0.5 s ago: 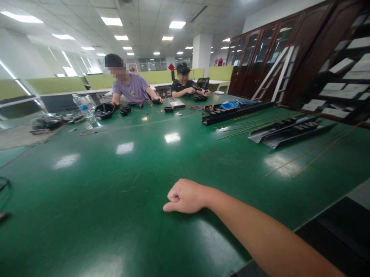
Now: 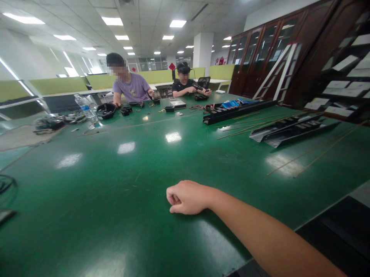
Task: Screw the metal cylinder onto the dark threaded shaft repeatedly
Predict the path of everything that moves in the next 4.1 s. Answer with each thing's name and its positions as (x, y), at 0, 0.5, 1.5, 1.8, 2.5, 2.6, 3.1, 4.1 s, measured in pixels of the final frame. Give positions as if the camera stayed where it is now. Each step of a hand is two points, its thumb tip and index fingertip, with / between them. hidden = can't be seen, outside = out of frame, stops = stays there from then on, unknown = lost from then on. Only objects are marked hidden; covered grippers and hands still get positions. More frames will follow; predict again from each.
metal cylinder with dark threaded shaft: hidden (91, 201) (158, 205) stops
right hand: (171, 213)/(173, 207) (173, 199)/(166, 203) (168, 215)/(163, 202) (167, 211)/(162, 201) (166, 206)/(163, 203) (167, 207)/(163, 203) (167, 207)/(165, 203) (168, 207)/(167, 204)

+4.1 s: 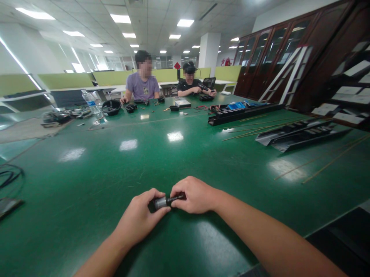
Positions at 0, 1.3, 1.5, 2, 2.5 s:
right hand: (174, 206)/(172, 202) (176, 202)/(176, 197) stops

